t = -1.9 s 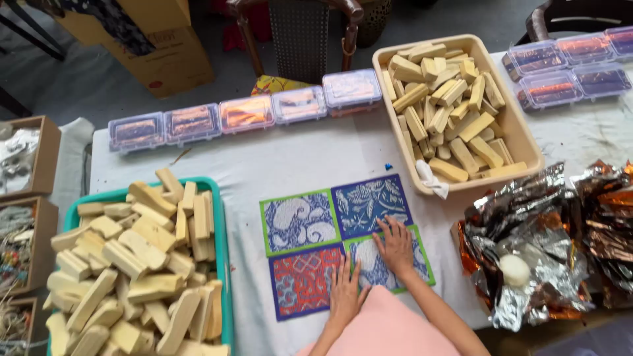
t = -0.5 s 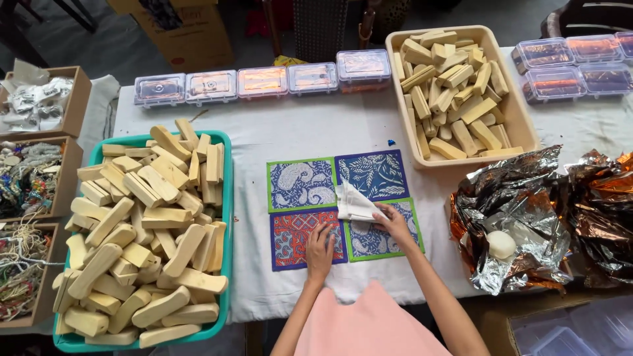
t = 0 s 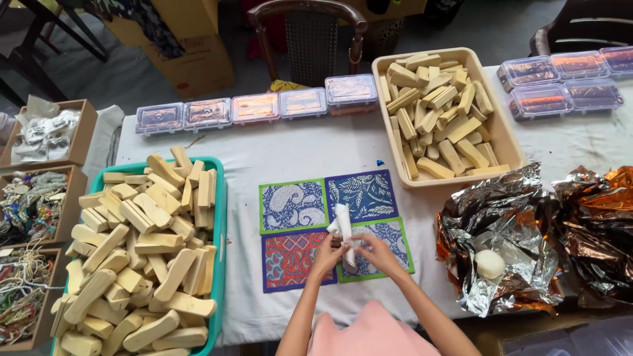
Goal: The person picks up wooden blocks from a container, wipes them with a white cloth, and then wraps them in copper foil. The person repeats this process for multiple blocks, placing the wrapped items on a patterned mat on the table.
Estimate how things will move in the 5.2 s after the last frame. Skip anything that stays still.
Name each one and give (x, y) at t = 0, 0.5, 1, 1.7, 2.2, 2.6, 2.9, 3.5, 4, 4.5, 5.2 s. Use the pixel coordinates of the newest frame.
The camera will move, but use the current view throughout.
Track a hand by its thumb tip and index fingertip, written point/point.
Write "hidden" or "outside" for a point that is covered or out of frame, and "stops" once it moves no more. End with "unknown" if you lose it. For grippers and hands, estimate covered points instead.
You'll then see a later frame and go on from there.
white cloth: (342, 227) (344, 225) (344, 225) (345, 222) (345, 223) (345, 225) (344, 225) (339, 222) (338, 225) (319, 239) (324, 225)
grooved wooden block: hidden hidden hidden hidden hidden hidden (416, 152) (408, 160) (406, 153) (332, 204) (312, 217)
grooved wooden block: hidden hidden hidden hidden hidden hidden (420, 147) (411, 156) (411, 150) (337, 199) (321, 208)
left hand: (349, 246)/(343, 239) (346, 240)/(341, 236) (346, 239)/(341, 234) (347, 238)/(342, 234) (347, 239)/(342, 234) (347, 241)/(341, 237) (347, 241)/(341, 237) (341, 240)/(336, 235) (340, 241)/(337, 237) (317, 252)/(314, 247) (314, 247)/(314, 241)
right hand: (356, 248)/(353, 236) (416, 167)/(429, 149) (421, 157)/(425, 149) (408, 167)/(423, 147) (412, 169)/(418, 142) (408, 164)/(415, 142) (414, 156)/(420, 144) (408, 165)/(419, 153) (405, 164)/(421, 148) (333, 213)/(344, 194) (339, 231)/(334, 227)

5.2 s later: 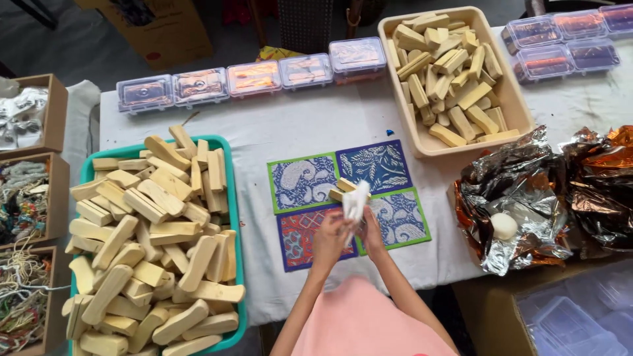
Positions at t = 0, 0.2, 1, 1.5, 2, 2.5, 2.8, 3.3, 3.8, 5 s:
white cloth: (355, 203) (380, 206) (396, 202) (389, 203) (418, 196) (381, 200) (384, 197) (374, 212) (398, 193) (383, 207)
grooved wooden block: (337, 196) (348, 197) (365, 195) (356, 195) (366, 199) (373, 209) (377, 215) (360, 197) (395, 218) (370, 212)
grooved wooden block: (347, 186) (356, 187) (370, 185) (364, 185) stops
left hand: (351, 226)/(350, 220) (383, 244)/(381, 228) (343, 227)/(346, 224) (345, 227)/(349, 224) (354, 203)/(360, 190) (383, 215)/(375, 205) (391, 227)/(379, 210) (375, 214)/(343, 190) (394, 229)/(389, 216) (357, 207)/(354, 197)
right hand: (367, 208)/(360, 204) (384, 211)/(379, 209) (417, 190)/(388, 182) (400, 189)/(389, 179) (435, 183)/(413, 171) (387, 189)/(375, 188) (396, 184)/(380, 186) (375, 197)/(366, 199) (404, 186)/(394, 189) (385, 196)/(376, 199)

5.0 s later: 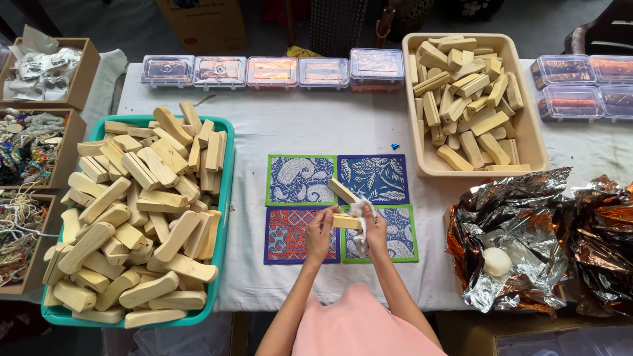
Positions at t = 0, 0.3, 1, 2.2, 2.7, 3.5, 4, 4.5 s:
white cloth: (361, 220) (379, 207) (350, 220) (359, 225) (357, 221) (378, 210) (341, 221) (399, 218)
grooved wooden block: (346, 222) (372, 233) (332, 219) (344, 221) (359, 226) (370, 231) (331, 204) (330, 213)
left hand: (332, 213)/(332, 204) (370, 248)/(371, 234) (338, 223)/(322, 200) (327, 216)/(335, 208) (366, 242)/(337, 208) (368, 250)/(368, 235) (339, 233)/(326, 216) (343, 201)/(347, 185)
right hand: (365, 208)/(356, 210) (388, 206)/(376, 208) (350, 215)/(343, 217) (358, 216)/(353, 217) (368, 214)/(356, 213) (384, 214)/(377, 212) (343, 218)/(338, 216) (430, 216)/(402, 200)

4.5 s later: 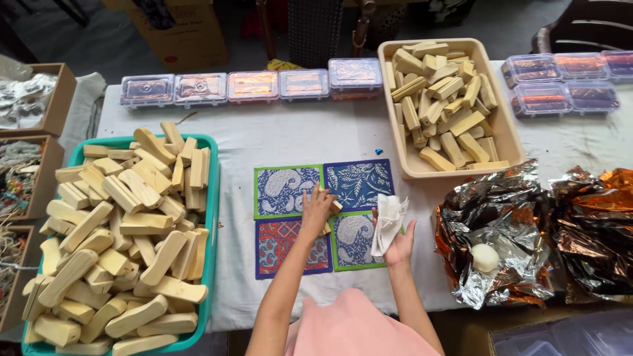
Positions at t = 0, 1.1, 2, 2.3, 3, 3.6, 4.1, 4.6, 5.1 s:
white cloth: (388, 222) (345, 223) (359, 213) (354, 222) (354, 237) (368, 216) (354, 230) (365, 221) (341, 234)
grooved wooden block: (332, 203) (339, 217) (352, 222) (350, 224) (343, 218) (362, 227) (347, 214) (351, 230) (330, 219)
left hand: (331, 208)/(334, 192) (342, 241)/(318, 213) (352, 239)/(345, 231) (357, 244)/(343, 221) (334, 226)/(324, 208) (353, 243)/(349, 236) (339, 233)/(323, 216) (342, 237)/(337, 227) (341, 240)/(314, 219)
right hand: (417, 217)/(389, 203) (344, 217)/(339, 212) (363, 216)/(359, 203) (360, 217)/(350, 210) (363, 218)/(352, 213) (374, 214)/(363, 210) (354, 219)/(348, 213) (364, 217)/(361, 215) (341, 226)/(331, 227)

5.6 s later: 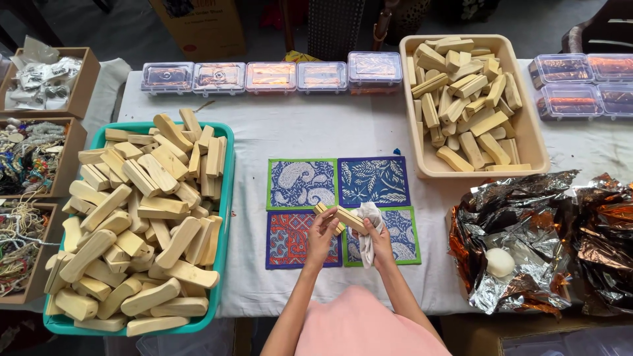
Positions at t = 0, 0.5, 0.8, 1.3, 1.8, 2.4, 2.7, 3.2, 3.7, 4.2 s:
white cloth: (369, 227) (377, 219) (367, 217) (355, 222) (421, 199) (430, 203) stops
grooved wooden block: (327, 217) (327, 217) (327, 217) (327, 217) (327, 217) (322, 214) (321, 216) (340, 218) (339, 212) (346, 203)
grooved wooden block: (352, 221) (367, 229) (374, 236) (343, 207) (342, 205) (354, 207) (370, 209) (347, 216) (348, 214) (351, 208)
left hand: (337, 221)/(334, 207) (363, 238)/(359, 226) (372, 251)/(371, 243) (328, 226)/(325, 219) (314, 234)/(314, 229) (336, 228)/(328, 219) (325, 222)/(311, 209) (346, 225)/(329, 208) (347, 220)/(333, 201) (341, 218)/(341, 200)
right hand: (365, 219)/(361, 215) (397, 216)/(372, 211) (381, 219)/(377, 209) (353, 225)/(355, 208) (406, 208)/(416, 193) (350, 223)/(354, 214) (368, 213)/(376, 200) (352, 222)/(350, 211) stops

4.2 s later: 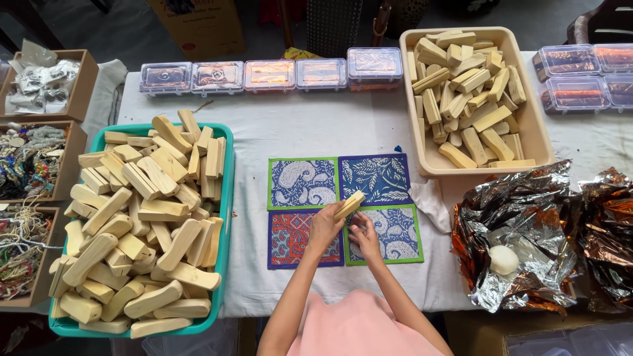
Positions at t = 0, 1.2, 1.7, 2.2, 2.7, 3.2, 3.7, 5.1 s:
grooved wooden block: (347, 205) (357, 221) (355, 220) (356, 219) (353, 221) (348, 219) stops
grooved wooden block: (353, 208) (361, 230) stops
left hand: (343, 218)/(343, 200) (353, 237)/(353, 217) (347, 229)/(351, 213) (340, 232)/(340, 214) (341, 230)/(339, 214) (335, 227)/(335, 210) stops
right hand: (353, 226)/(356, 212) (375, 218)/(373, 209) (380, 220)/(383, 192) (370, 228)/(361, 210) (365, 229)/(359, 210) (359, 228)/(357, 210) (360, 228)/(355, 210) (360, 231)/(370, 199)

